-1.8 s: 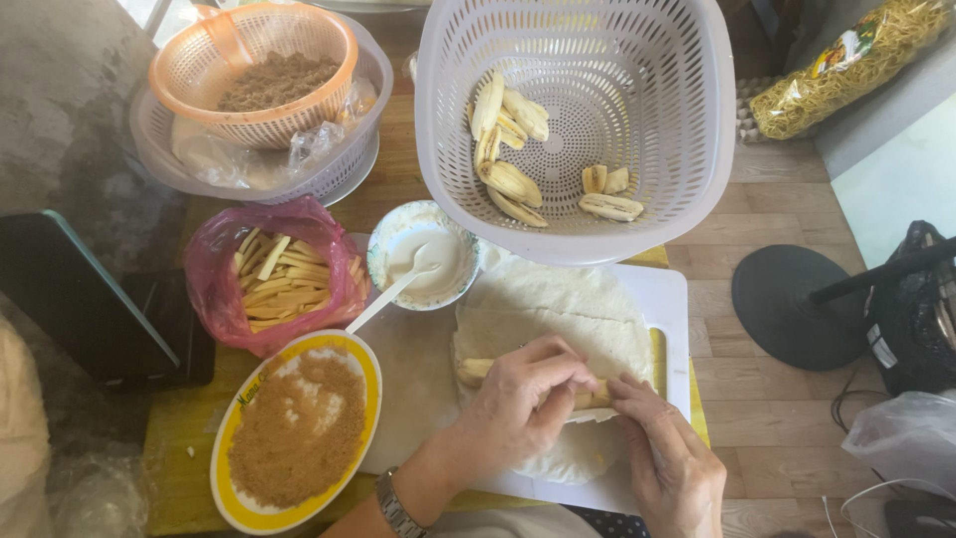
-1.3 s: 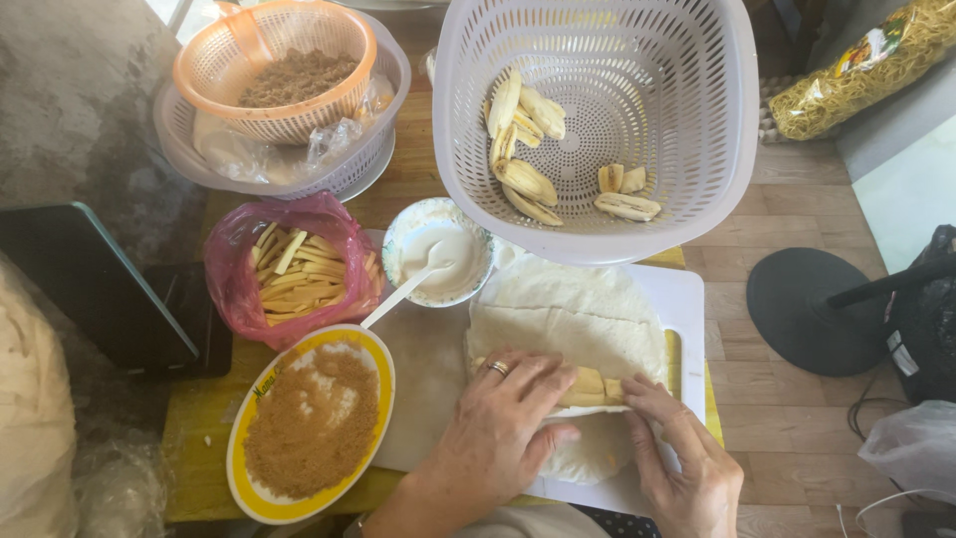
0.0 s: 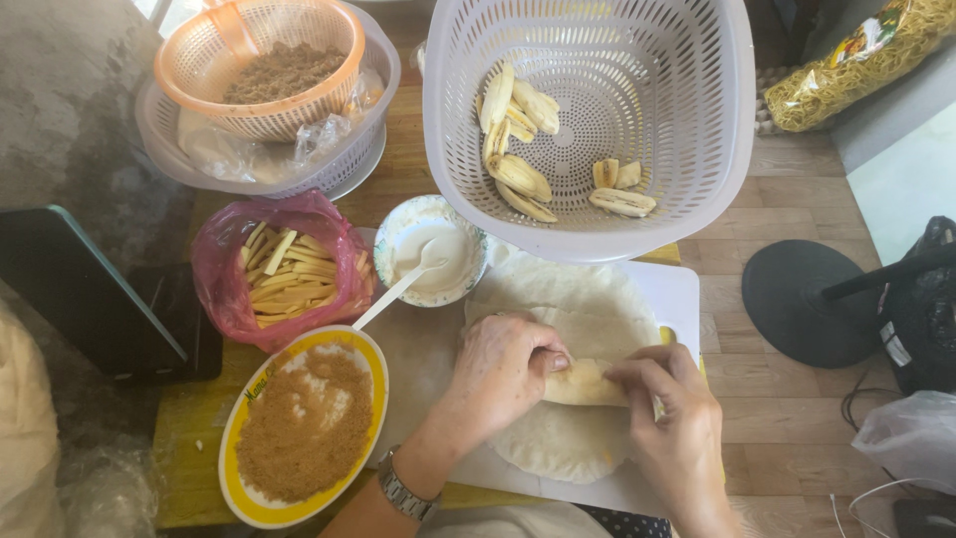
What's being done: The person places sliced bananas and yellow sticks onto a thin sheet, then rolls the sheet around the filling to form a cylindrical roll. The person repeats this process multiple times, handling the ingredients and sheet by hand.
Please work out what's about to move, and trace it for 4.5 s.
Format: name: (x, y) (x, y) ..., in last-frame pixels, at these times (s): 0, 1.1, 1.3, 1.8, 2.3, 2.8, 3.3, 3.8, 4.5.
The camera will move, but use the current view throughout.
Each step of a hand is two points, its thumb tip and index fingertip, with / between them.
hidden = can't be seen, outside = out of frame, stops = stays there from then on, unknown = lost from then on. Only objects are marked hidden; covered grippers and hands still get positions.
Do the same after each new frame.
thin white wrapper (banana roll): (568, 356) (570, 346) (564, 343) (558, 338) (554, 339) (549, 341) (554, 333) (557, 329) (563, 323)
left hand: (560, 358)/(562, 359) (563, 349)/(557, 340) (554, 342)/(552, 334) (515, 387)/(514, 364) (505, 390)/(518, 346) (505, 385)/(522, 342) (499, 361)/(529, 345) (522, 353)/(531, 336) (512, 332)/(543, 317)
right hand: (630, 383)/(615, 370) (608, 415)/(585, 350) (601, 411)/(581, 348) (590, 398)/(578, 347) (585, 395)/(571, 339) (594, 399)/(554, 338) (606, 397)/(566, 334) (595, 362)/(568, 334) (596, 335)/(578, 311)

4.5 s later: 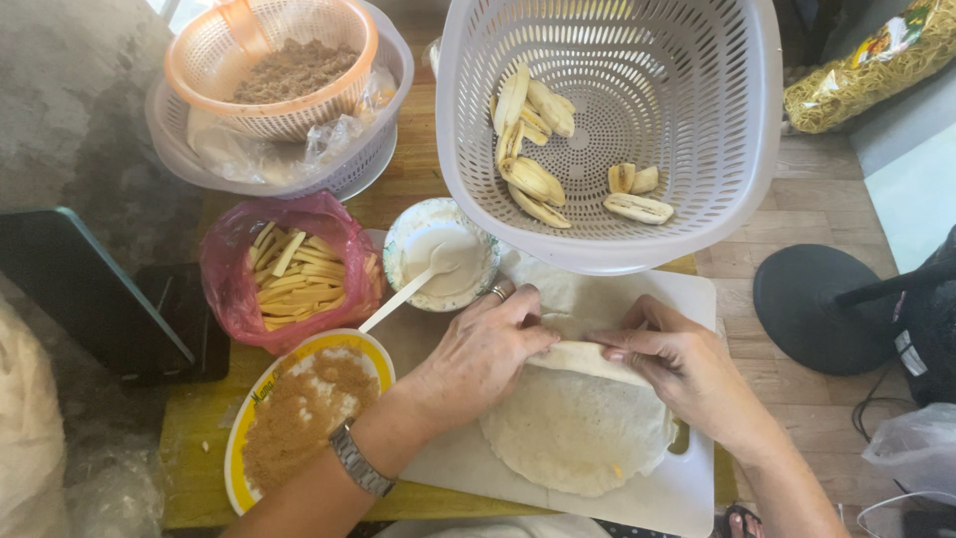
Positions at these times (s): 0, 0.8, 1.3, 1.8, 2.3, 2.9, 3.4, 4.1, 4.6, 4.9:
thin white wrapper (banana roll): (577, 347) (588, 324) (579, 335) (572, 350) (567, 345) (564, 346) (565, 348) (611, 343) (600, 350) (595, 350)
left hand: (524, 355)/(556, 340) (550, 354)/(579, 309) (534, 375)/(559, 325) (519, 385)/(539, 346) (510, 359)/(536, 333) (499, 360)/(504, 304) (497, 299)/(455, 262) (659, 348)/(623, 285) (642, 374)/(564, 280) (605, 373)/(526, 277)
right hand: (611, 360)/(592, 334) (636, 390)/(614, 319) (650, 395)/(612, 330) (656, 398)/(605, 339) (653, 376)/(598, 328) (601, 380)/(556, 334) (621, 403)/(586, 335) (612, 405)/(609, 376) (608, 416)/(607, 381) (612, 408)/(605, 356)

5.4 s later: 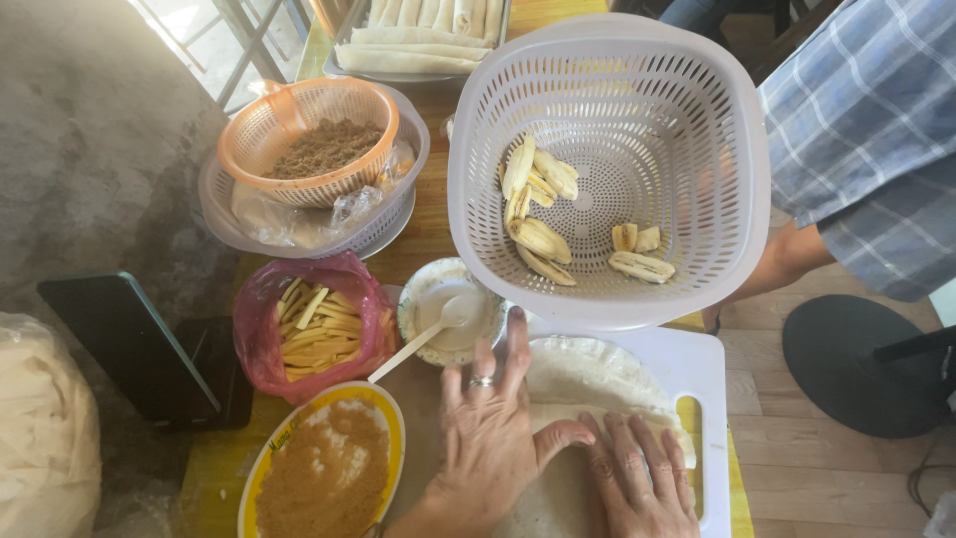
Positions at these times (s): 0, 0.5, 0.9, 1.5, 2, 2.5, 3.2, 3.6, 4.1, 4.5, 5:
thin white wrapper (banana roll): (580, 415) (582, 422) (597, 411) (618, 410) (641, 410) (582, 419) (580, 422) (570, 427) (572, 429) (574, 422) (577, 401)
left hand: (596, 436)/(515, 351) (597, 432)/(528, 341) (611, 441)/(559, 355) (645, 427)/(610, 348) (660, 424)/(650, 372) (589, 435)/(532, 365) (601, 435)/(549, 363) (566, 424)/(504, 359) (525, 450)/(540, 417) (507, 431)/(530, 411) (518, 415)/(528, 382)
right hand: (598, 478)/(595, 430) (598, 483)/(594, 436) (604, 486)/(596, 449) (607, 489)/(597, 443) (598, 488)/(600, 444) (599, 473)/(592, 421) (623, 488)/(594, 439) (628, 485)/(586, 422) (628, 476)/(600, 425) (631, 447)/(616, 417) (631, 412)/(605, 384)

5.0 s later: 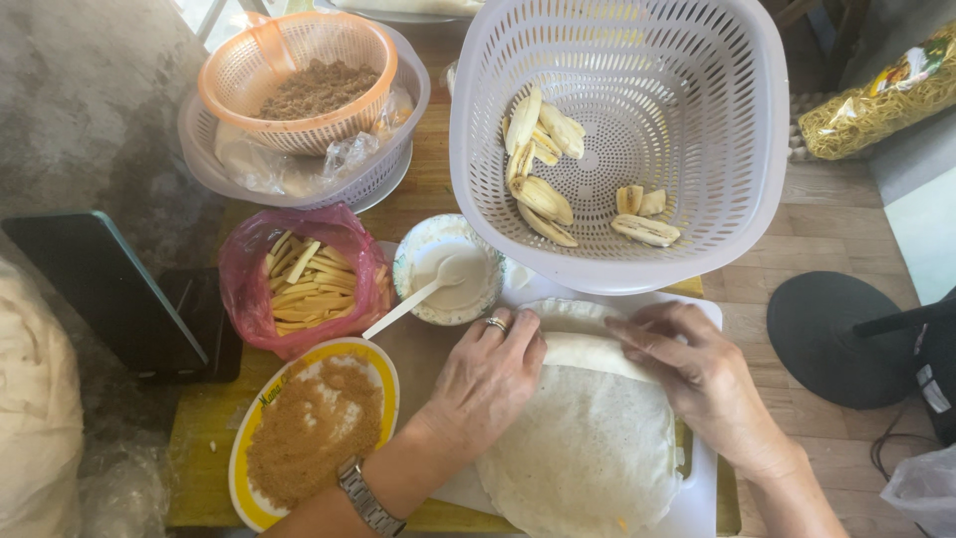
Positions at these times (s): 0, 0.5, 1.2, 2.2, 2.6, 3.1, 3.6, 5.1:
thin white wrapper (banana roll): (581, 351) (582, 348) (598, 316) (611, 299) (628, 304) (602, 375) (572, 395) (585, 403)
left hand: (521, 363)/(532, 331) (535, 382)/(555, 336) (539, 330)/(550, 301) (538, 340)/(575, 287) (557, 337)/(570, 311) (553, 386)/(564, 379) (524, 405)/(520, 392) (534, 430)/(529, 412)
right hand: (633, 362)/(610, 335) (636, 404)/(609, 342) (642, 330)/(632, 307) (667, 333)/(653, 301) (694, 333)/(675, 301) (662, 451)/(642, 385) (551, 471)/(532, 403) (690, 401)/(652, 348)

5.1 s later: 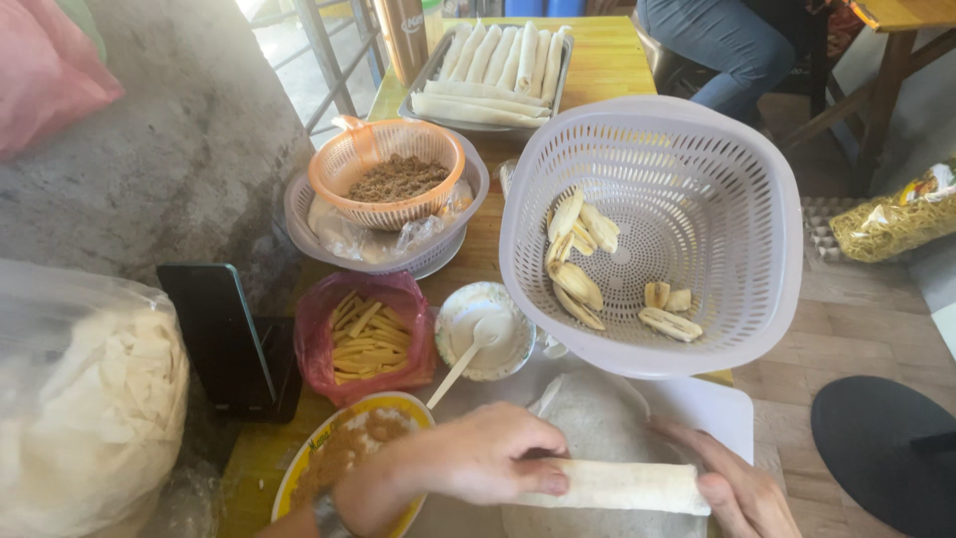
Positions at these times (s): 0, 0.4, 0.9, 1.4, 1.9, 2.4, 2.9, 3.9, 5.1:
thin white wrapper (banana roll): (609, 486) (533, 140) (502, 65) (504, 84) stops
round white wrapper sheet: (595, 441) (595, 441) (595, 441) (595, 441) (595, 441) (606, 492) (603, 497) (586, 507) (553, 529)
left hand: (564, 484)/(559, 470) (536, 130)/(547, 138) (535, 12)/(525, 19) (533, 11)/(524, 5) (601, 273)/(604, 276) (534, 439)/(538, 408) (530, 438)/(535, 418) (492, 533)/(509, 494) (527, 476)/(515, 417)
right hand: (706, 477)/(673, 426) (656, 452)/(644, 427) (631, 375)/(621, 357) (627, 365)/(619, 348) (675, 462)/(664, 408) (676, 451)/(665, 413) (601, 498)/(575, 454) (525, 418)/(504, 403) (539, 402)/(552, 388)

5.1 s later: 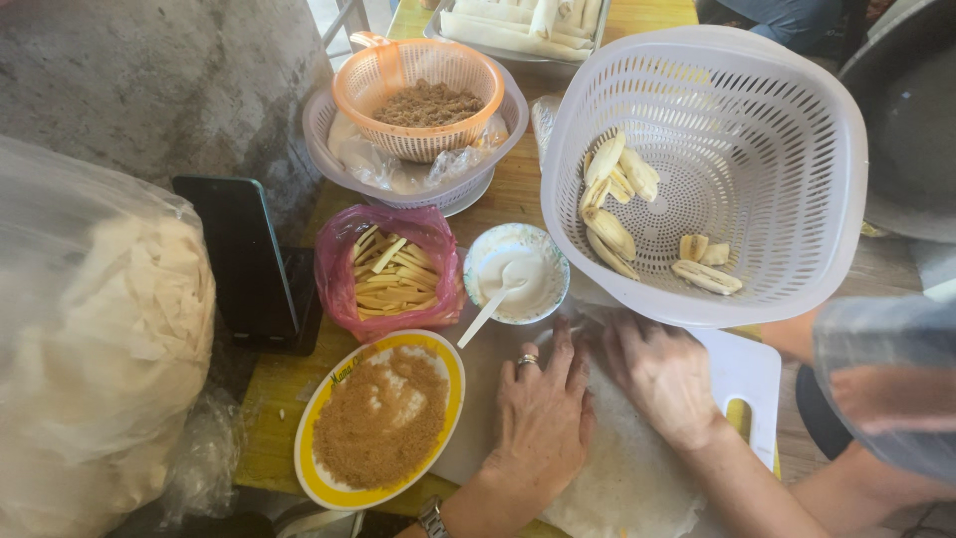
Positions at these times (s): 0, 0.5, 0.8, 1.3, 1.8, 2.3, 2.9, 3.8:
half piece of white wrapper: hidden (680, 390) (627, 453) (628, 460) (618, 453) (619, 462) (602, 459) (602, 459)
left hand: (588, 406)/(577, 349) (610, 418)/(614, 357) (640, 419)/(611, 379) (576, 411)/(566, 402) (565, 406)/(555, 380) (564, 404)/(552, 381) (559, 397)/(577, 361) (393, 273)/(386, 256)
right hand: (602, 336)/(618, 322) (712, 424)/(703, 369) (680, 489)/(632, 405) (683, 464)/(687, 388) (682, 442)/(704, 397) (699, 431)/(711, 419) (707, 475)/(708, 427) (670, 475)/(651, 426)

